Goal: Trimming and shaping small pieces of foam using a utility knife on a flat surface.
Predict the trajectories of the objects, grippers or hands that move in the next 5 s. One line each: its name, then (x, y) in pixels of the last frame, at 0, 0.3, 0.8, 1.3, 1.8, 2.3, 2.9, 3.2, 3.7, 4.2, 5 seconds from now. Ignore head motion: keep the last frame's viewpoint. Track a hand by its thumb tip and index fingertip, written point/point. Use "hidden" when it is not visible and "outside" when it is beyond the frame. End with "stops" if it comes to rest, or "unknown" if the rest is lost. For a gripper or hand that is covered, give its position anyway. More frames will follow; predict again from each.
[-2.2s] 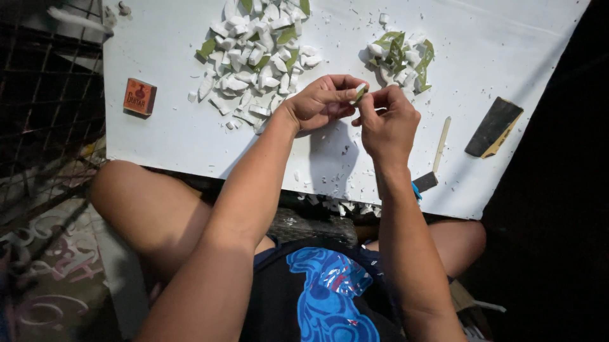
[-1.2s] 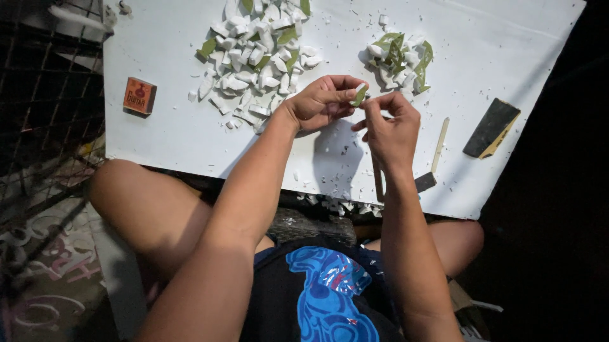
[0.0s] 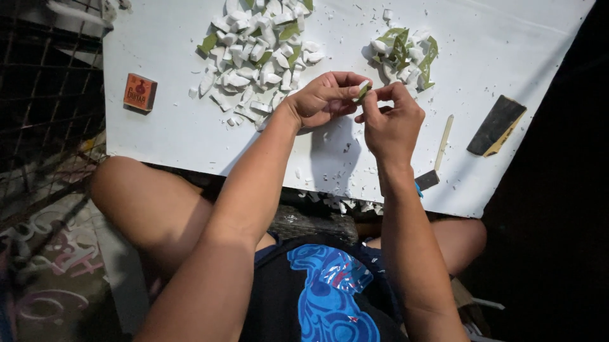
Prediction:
wooden-handled carving tool: hidden hidden (379, 160) (376, 148) (377, 146) (372, 156) stops
left hand: (359, 88)/(367, 82) (360, 88)/(368, 82) (354, 83)/(363, 73) (351, 77)/(361, 74) (353, 86)/(369, 74) stops
right hand: (373, 93)/(370, 97) (370, 99)/(366, 104) (380, 106)/(378, 109) (386, 98)/(385, 103) (389, 92)/(385, 98) (375, 96)/(371, 104) (372, 97)/(368, 103) (373, 96)/(369, 102) (371, 98)/(368, 107) (369, 98)/(366, 107) (366, 99)/(364, 108)

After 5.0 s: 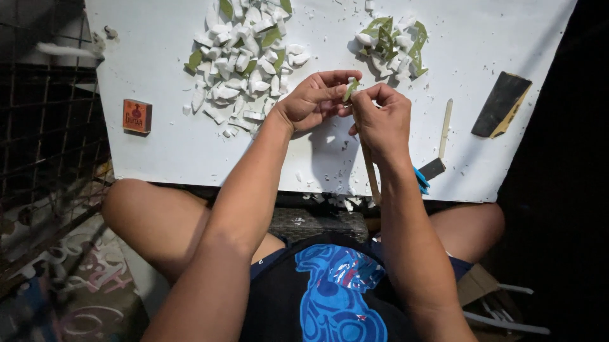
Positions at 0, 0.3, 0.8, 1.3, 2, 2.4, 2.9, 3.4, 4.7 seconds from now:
wooden-handled carving tool: (367, 154) (367, 154) (363, 155) (360, 153) (354, 157) (352, 157) (352, 155) (350, 154) hidden

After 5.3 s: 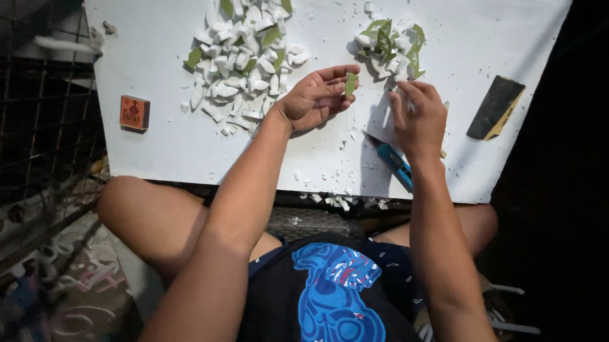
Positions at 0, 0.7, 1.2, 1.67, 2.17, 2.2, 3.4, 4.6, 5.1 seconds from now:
wooden-handled carving tool: (442, 154) (419, 115) (419, 115) (419, 115) (419, 115) (419, 115) (419, 115) (392, 97) (391, 105)
blue utility knife: (392, 161) (377, 138) (366, 136) (376, 126) (380, 127) (380, 127) (377, 144) (371, 138) (371, 138)
right hand: (393, 95)/(400, 83) (368, 142)/(379, 123) (357, 141)/(366, 123) (369, 137)/(373, 115) (372, 136)/(378, 113) (372, 136)/(377, 115) (375, 152)/(378, 133) (394, 103)/(389, 86) (368, 107)/(376, 95)

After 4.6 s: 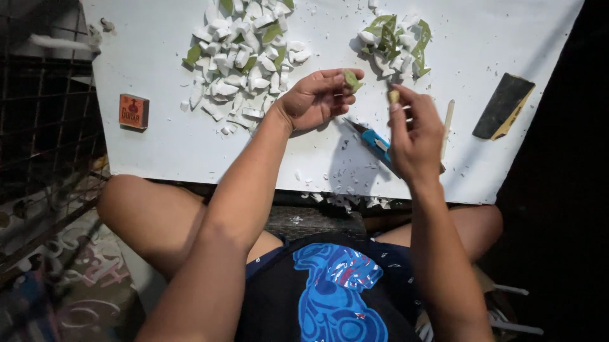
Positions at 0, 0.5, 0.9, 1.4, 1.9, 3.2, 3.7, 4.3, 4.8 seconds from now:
wooden-handled carving tool: (396, 101) (395, 110) (386, 107) (386, 100) (362, 81) (345, 88) (350, 82) stops
left hand: (340, 80)/(360, 72) (341, 79)/(355, 72) (343, 82)/(354, 77) (341, 78)/(353, 72) (341, 82)/(353, 74) (341, 84)/(352, 78) (342, 88)/(351, 81) stops
right hand: (398, 103)/(393, 85) (372, 107)/(380, 95) (364, 99)/(365, 91) (365, 95)/(372, 90) (364, 92)/(369, 88) (363, 96)/(361, 97) (360, 92)/(358, 94) (358, 88)/(358, 95) (354, 94)/(359, 103)

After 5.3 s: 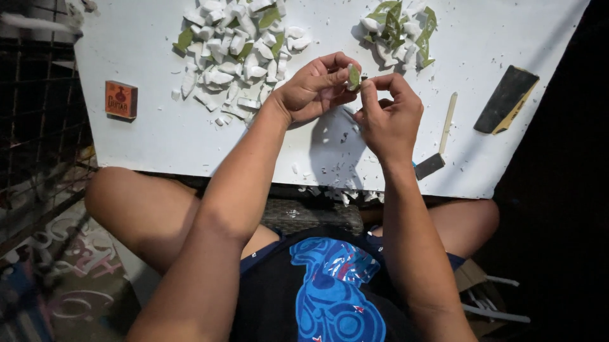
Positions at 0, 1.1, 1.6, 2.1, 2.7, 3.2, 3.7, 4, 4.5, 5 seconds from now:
wooden-handled carving tool: (365, 79) hidden hidden hidden (377, 131) (362, 140) stops
left hand: (345, 75)/(354, 69) (346, 77)/(355, 71) (345, 77)/(354, 70) (346, 77)/(355, 69) (345, 63)/(353, 52) (346, 70)/(361, 56) stops
right hand: (365, 85)/(365, 91) (361, 86)/(361, 93) (360, 87)/(361, 92) (363, 82)/(364, 90) (381, 73)/(378, 79) (363, 79)/(361, 88) (361, 77)/(361, 86) stops

